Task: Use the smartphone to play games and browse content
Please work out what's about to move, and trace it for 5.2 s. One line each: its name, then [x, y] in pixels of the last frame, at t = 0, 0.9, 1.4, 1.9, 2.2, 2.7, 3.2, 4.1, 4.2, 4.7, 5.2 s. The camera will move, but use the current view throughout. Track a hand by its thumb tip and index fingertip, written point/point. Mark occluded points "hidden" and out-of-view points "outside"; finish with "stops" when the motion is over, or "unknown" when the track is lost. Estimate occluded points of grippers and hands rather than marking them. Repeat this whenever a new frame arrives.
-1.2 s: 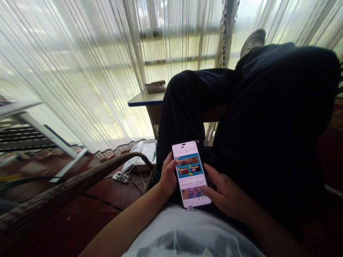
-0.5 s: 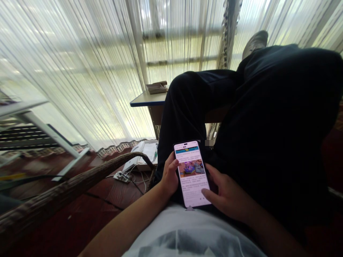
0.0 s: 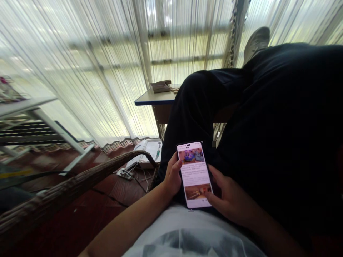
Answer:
right hand: [204, 190]/[198, 164] [207, 188]/[202, 163] [208, 183]/[202, 163] [207, 187]/[202, 163] [209, 182]/[202, 163] stops

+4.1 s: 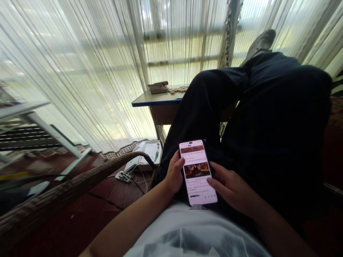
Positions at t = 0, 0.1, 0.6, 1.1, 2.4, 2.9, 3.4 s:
left hand: [185, 157]/[190, 151] [184, 157]/[190, 151] [184, 156]/[190, 151] [182, 156]/[189, 151] [184, 157]/[191, 151] [186, 160]/[198, 153] [186, 165]/[191, 153]
right hand: [207, 180]/[201, 162] [207, 180]/[201, 163] [206, 183]/[201, 164] [207, 182]/[201, 163] [204, 185]/[203, 159] [211, 177]/[204, 158] [209, 182]/[204, 156]

